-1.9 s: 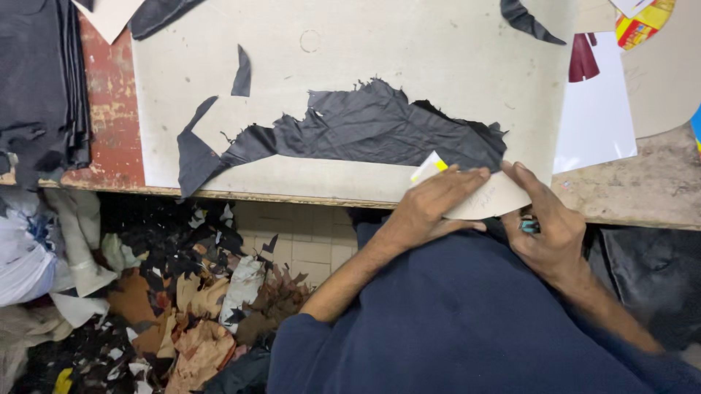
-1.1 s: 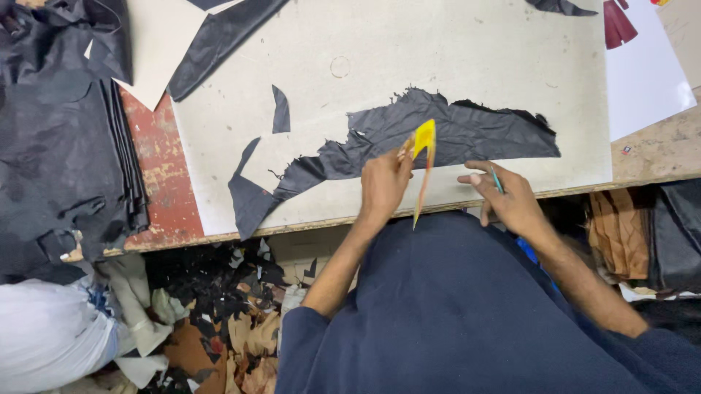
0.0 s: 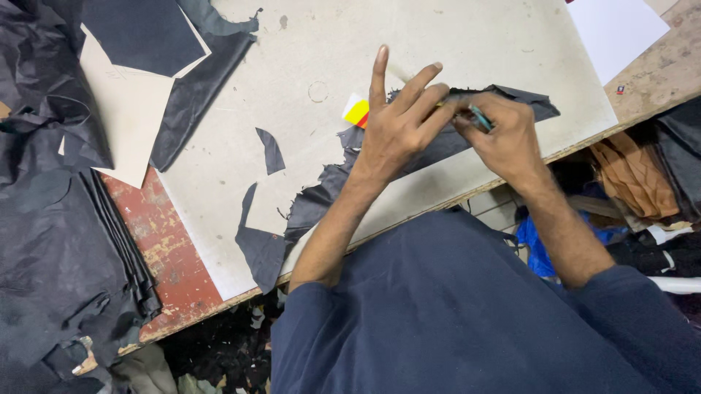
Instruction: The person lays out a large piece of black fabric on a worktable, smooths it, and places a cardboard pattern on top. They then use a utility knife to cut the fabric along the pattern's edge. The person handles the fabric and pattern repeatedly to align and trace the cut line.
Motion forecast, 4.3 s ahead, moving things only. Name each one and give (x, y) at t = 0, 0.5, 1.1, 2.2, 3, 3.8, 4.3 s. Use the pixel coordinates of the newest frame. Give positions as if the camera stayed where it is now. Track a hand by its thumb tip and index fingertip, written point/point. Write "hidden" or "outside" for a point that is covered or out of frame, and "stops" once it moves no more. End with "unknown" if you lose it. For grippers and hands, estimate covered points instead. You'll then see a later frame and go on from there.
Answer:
arch-shaped cardboard pattern with yellow printed side: (422, 96) (443, 161) (442, 143) (458, 125) (445, 115) outside hidden
teal utility knife: (480, 118) (496, 163) (517, 109) (519, 122) (515, 121) (632, 9) hidden
long ragged black leather offcut: (427, 151) (427, 151) (427, 105) (414, 150) (414, 150) (406, 127) (377, 143)
left hand: (451, 103)/(458, 98) (416, 180)/(427, 161) (425, 163)/(443, 144) (430, 141)/(442, 107) (408, 143)/(405, 115) (431, 170)/(401, 135) (534, 138)/(493, 88)
right hand: (458, 116)/(463, 102) (483, 159)/(480, 174) (528, 113)/(510, 85) (505, 136)/(505, 98) (490, 130)/(494, 98) (592, 9)/outside unknown

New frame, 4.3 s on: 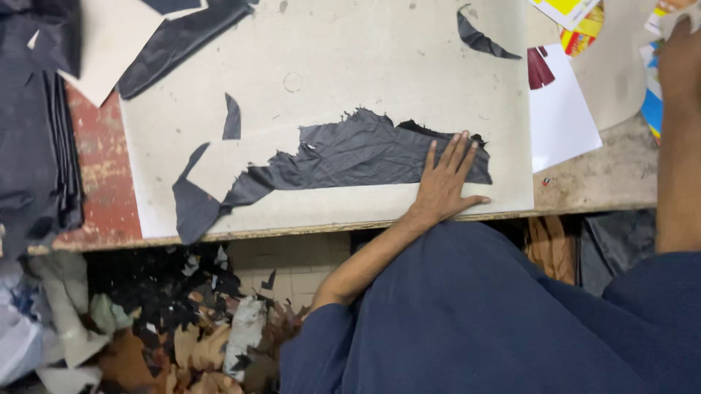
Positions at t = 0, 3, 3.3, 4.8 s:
teal utility knife: hidden (550, 68) (577, 80) (577, 80)
crumpled black leather piece with blue underside: (46, 33) hidden hidden (25, 1)

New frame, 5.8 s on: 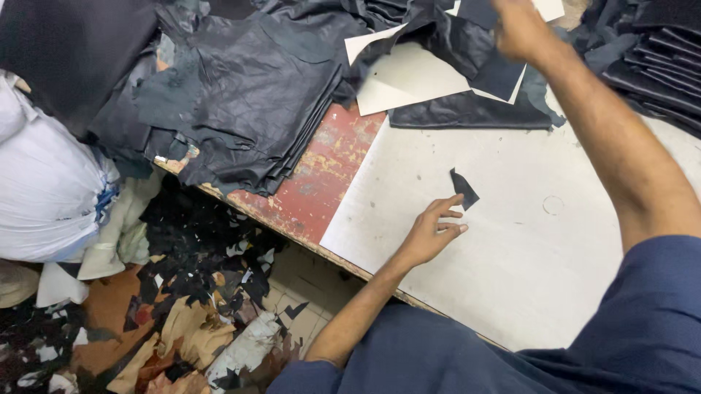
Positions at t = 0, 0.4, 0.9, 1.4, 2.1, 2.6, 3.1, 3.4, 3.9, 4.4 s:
small pointed black leather scrap: (463, 189) (463, 189) (463, 189) (463, 189) (463, 189) (485, 281) hidden hidden hidden hidden
large black leather hide with grey underside: (476, 114) (469, 112) (521, 121) (583, 307) outside (618, 347) (560, 301) (532, 279) (530, 276) (531, 287)
crumpled black leather piece with blue underside: (438, 33) (393, 66) stops
left hand: (463, 227)/(462, 196) (429, 115)/(440, 93) (453, 81)/(464, 61) (481, 197)/(461, 187) outside (487, 293)/(499, 289) (548, 386)/(550, 320) (405, 224)/(385, 204) (429, 218)/(399, 184) (434, 238)/(416, 222)
right hand: (495, 28)/(480, 4) (496, 129)/(481, 112) (578, 145)/(565, 134) outside/(666, 381) outside unknown

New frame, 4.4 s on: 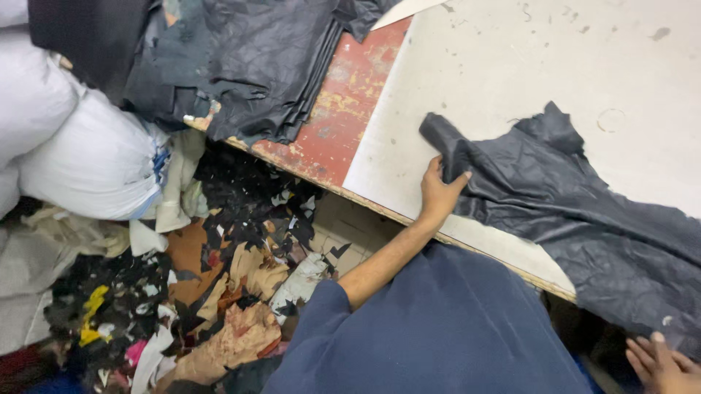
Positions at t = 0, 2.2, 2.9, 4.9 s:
large black leather hide with grey underside: (586, 219) outside (580, 181) (557, 235)
left hand: (469, 173)/(449, 157) outside (409, 166)/(389, 147) (523, 100)/(521, 89)
right hand: (647, 323)/(644, 328) outside outside unknown

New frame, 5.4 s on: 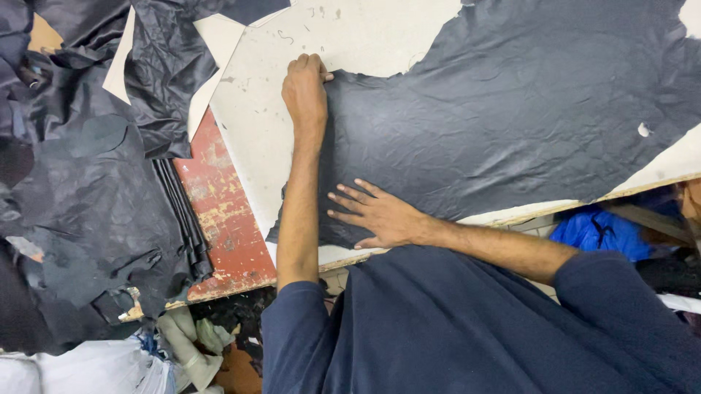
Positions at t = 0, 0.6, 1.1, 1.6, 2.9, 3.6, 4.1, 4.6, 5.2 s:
large black leather hide with grey underside: (493, 131) (362, 140) stops
black leather sheet with straight edge: (99, 213) (99, 213) (117, 239) (118, 287) (228, 176) (193, 182) (125, 151) (122, 125) (96, 111)
left hand: (326, 72)/(321, 76) (350, 170)/(314, 147) (167, 213)/(163, 214) (240, 293)/(234, 295) (176, 117)/(181, 114) (182, 124)/(170, 115) (129, 93)/(122, 91) (145, 80)/(137, 75) (144, 83)/(136, 78)

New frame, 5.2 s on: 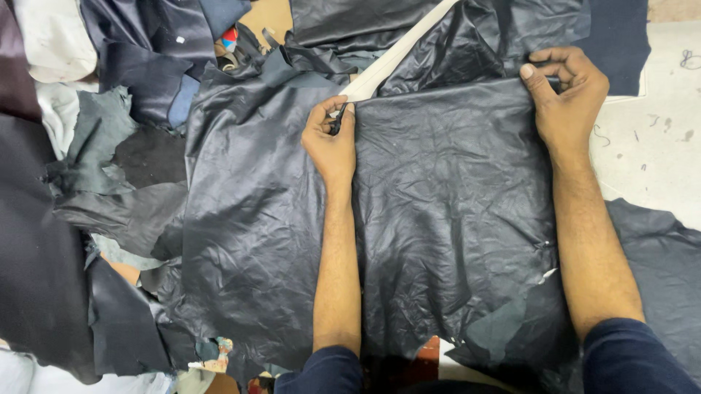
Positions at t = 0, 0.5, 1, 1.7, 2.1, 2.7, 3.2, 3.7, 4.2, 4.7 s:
crumpled black leather piece with blue underside: (471, 46) hidden hidden (479, 226) (497, 338) (495, 247) (498, 234) (555, 194) (648, 128) (648, 128)
black leather sheet with straight edge: (455, 213) (490, 293) (454, 300) (533, 350) (533, 350) (533, 350) (533, 350) (533, 350) outside outside
left hand: (350, 106)/(343, 97) (375, 108)/(354, 88) (372, 101)/(356, 88) (384, 133)/(340, 87) (455, 335)/(474, 310) (424, 182)/(409, 168) (425, 183)/(416, 172) (400, 82)/(383, 36) (461, 362)/(480, 352) (457, 288)/(467, 272)

